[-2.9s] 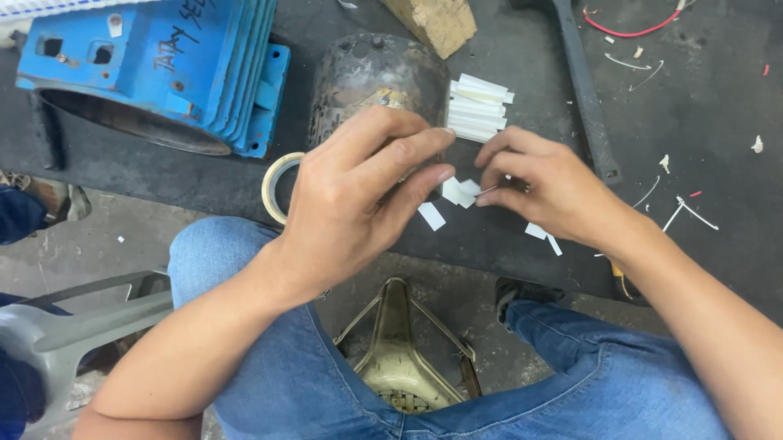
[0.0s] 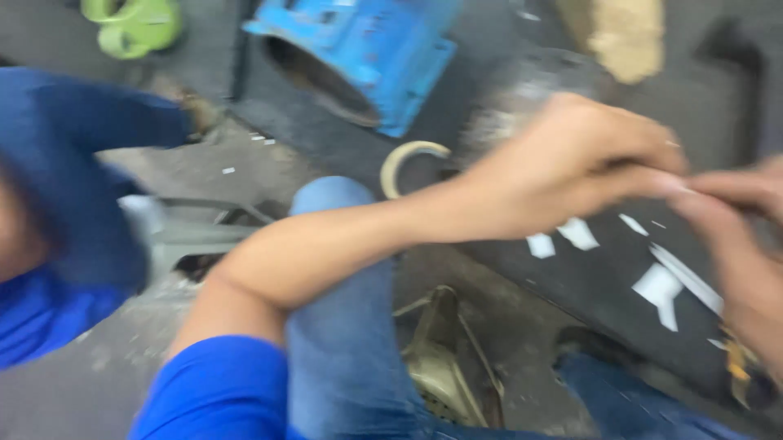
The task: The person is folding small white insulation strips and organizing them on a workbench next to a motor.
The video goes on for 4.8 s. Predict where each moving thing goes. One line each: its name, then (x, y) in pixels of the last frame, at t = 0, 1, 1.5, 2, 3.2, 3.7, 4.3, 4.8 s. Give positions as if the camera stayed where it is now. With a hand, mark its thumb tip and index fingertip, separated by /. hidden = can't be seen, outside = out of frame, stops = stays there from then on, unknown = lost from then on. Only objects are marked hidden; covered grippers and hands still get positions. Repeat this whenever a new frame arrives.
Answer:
white insulation strip: (685, 188) (674, 188) (676, 186) (678, 183) (672, 180) (678, 184) (668, 188) (685, 192)
left hand: (684, 190)/(671, 186) (685, 192)/(660, 188) (659, 172)/(643, 158) (686, 174)/(647, 184) (699, 192)/(680, 195) (689, 186)/(665, 202) (688, 203)/(687, 205) (709, 203)/(707, 211)
right hand: (684, 194)/(684, 194) (668, 187)/(671, 191) (608, 165)/(605, 149) (687, 178)/(683, 191) (694, 188)/(696, 185) (702, 201)/(703, 192) (695, 198)/(697, 191) (725, 201)/(730, 200)

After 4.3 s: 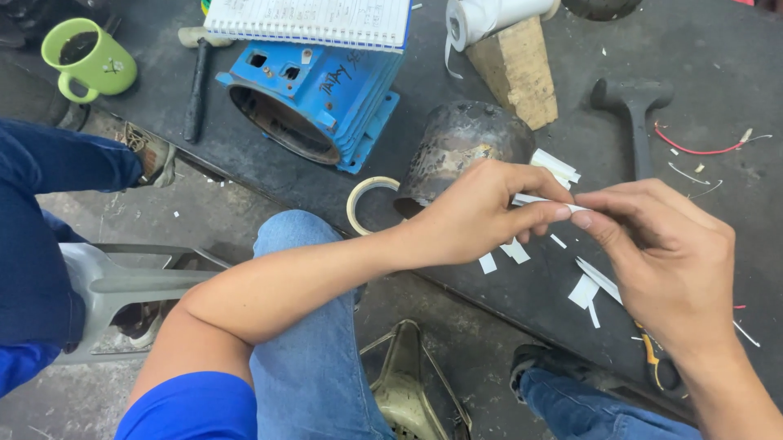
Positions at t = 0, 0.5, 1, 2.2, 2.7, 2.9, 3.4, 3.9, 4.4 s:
white insulation strip: (557, 204) (567, 206) (629, 204) (581, 206) (575, 208) (578, 209) (583, 210) (581, 208) (586, 222)
left hand: (569, 213)/(571, 216) (578, 210)/(581, 218) (582, 206)/(589, 199) (565, 211)/(580, 196) (564, 215)/(582, 193) (568, 221)/(574, 199) (573, 224)/(587, 200) (563, 211)/(578, 194) (565, 223)/(560, 221)
right hand: (576, 211)/(576, 206) (596, 212)/(599, 212) (647, 195)/(637, 184) (582, 210)/(593, 197) (579, 210)/(585, 198) (584, 206)/(589, 199) (586, 209)/(599, 202) (584, 209)/(594, 197) (580, 218)/(592, 214)

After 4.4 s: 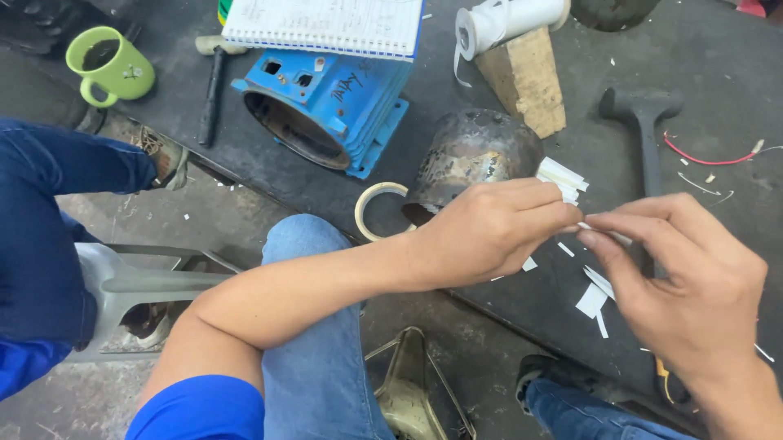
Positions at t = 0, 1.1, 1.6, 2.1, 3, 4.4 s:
white insulation strip: (592, 229) (593, 225) (580, 221) (599, 225) (583, 222) (558, 210)
white insulation strip: (529, 264) (529, 264) (529, 264) (529, 264) (529, 264) (519, 249)
left hand: (570, 229)/(565, 227) (572, 231)/(577, 210) (573, 230)/(568, 222) (572, 229)/(579, 210) (569, 226)/(569, 216) (554, 180)/(558, 165)
right hand: (586, 225)/(598, 221) (601, 231)/(608, 212) (596, 216)/(593, 218) (592, 226)/(605, 214) (587, 221)/(596, 215) (534, 255)/(527, 253)

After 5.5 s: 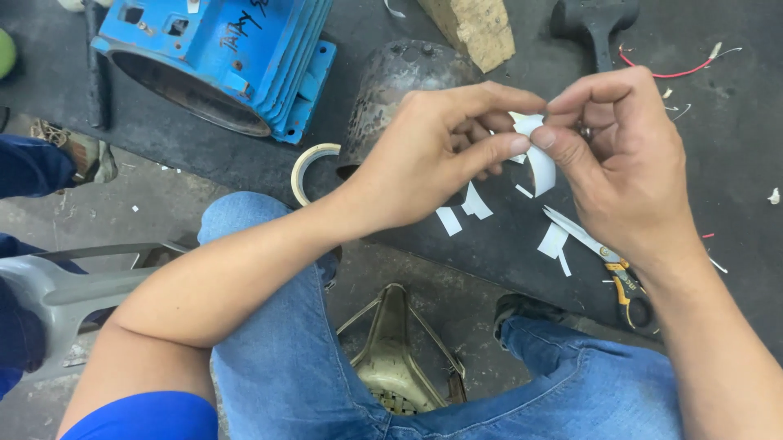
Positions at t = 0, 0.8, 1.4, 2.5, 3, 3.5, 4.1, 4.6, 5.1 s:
white insulation strip: (540, 159) (529, 123) (517, 126) (510, 148) (506, 155) (518, 158) (508, 160) (515, 160) (513, 148)
left hand: (527, 147)/(544, 110) (511, 125)/(512, 97) (516, 135)/(521, 116) (512, 154)/(514, 144) (503, 149)/(496, 157) (507, 150)/(501, 157) (512, 152)/(504, 159) (523, 166)/(521, 164) (514, 147)/(515, 151)
right hand: (537, 126)/(568, 107) (520, 132)/(544, 108) (530, 128)/(544, 120) (519, 152)/(517, 151) (511, 158)/(514, 164) (529, 169)/(520, 156) (519, 156)/(521, 167) (528, 166)/(527, 167) (539, 160)/(536, 145)

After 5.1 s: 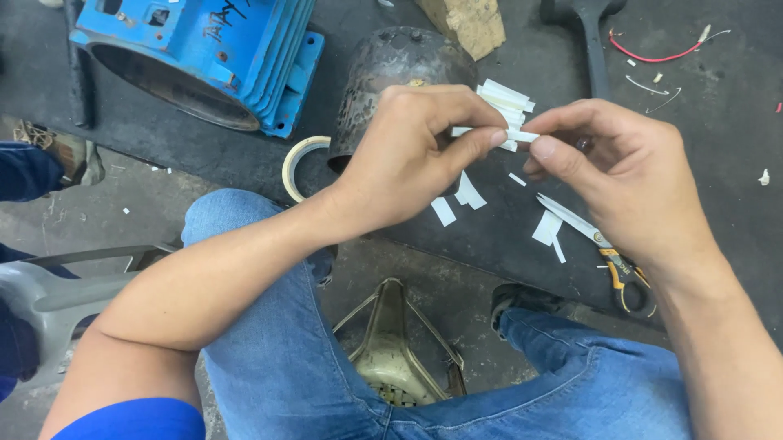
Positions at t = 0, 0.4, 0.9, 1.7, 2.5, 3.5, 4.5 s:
white insulation strip: (504, 134) (492, 148) (505, 147) (520, 137) (520, 135) (517, 149) (571, 152)
left hand: (505, 133)/(506, 138) (519, 146)/(518, 156) (512, 146)/(517, 152) (509, 134)/(508, 136) (520, 137)/(514, 142) (514, 146)/(498, 158) (519, 143)/(525, 149)
right hand: (531, 147)/(528, 132) (531, 143)/(531, 154) (528, 143)/(526, 144) (537, 129)/(540, 136) (525, 135)/(530, 145) (516, 150)/(525, 156) (550, 173)/(554, 135)

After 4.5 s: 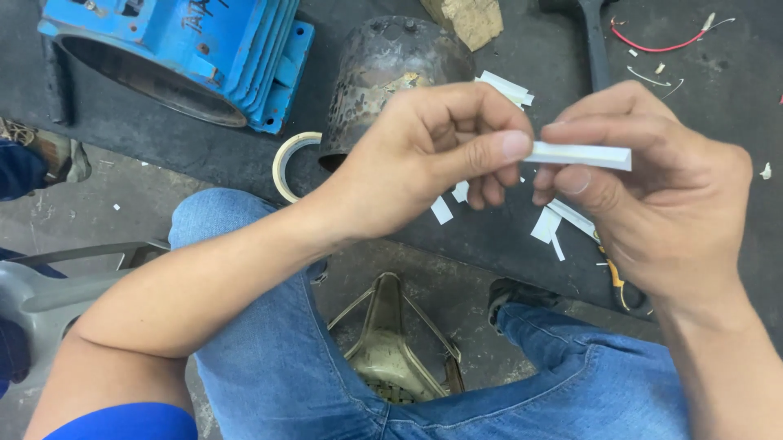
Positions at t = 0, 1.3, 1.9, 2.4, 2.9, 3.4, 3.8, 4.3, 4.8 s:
white insulation strip: (577, 155) (532, 156) (542, 154) (560, 155) (534, 155) (541, 153) (530, 169) (530, 161) (535, 157)
left hand: (523, 147)/(529, 152) (507, 160)/(531, 141) (527, 173)/(534, 132) (511, 152)/(525, 130) (511, 150)/(518, 141) (507, 147)/(507, 123) (514, 168)/(511, 158) (504, 150)/(515, 145) (520, 157)/(519, 132)
right hand: (554, 176)/(558, 135) (527, 149)/(545, 144) (547, 150)/(569, 145) (559, 162)/(581, 139) (538, 146)/(541, 139) (549, 165)/(568, 134) (537, 152)/(539, 163) (535, 159)/(539, 149) (536, 148)/(547, 140)

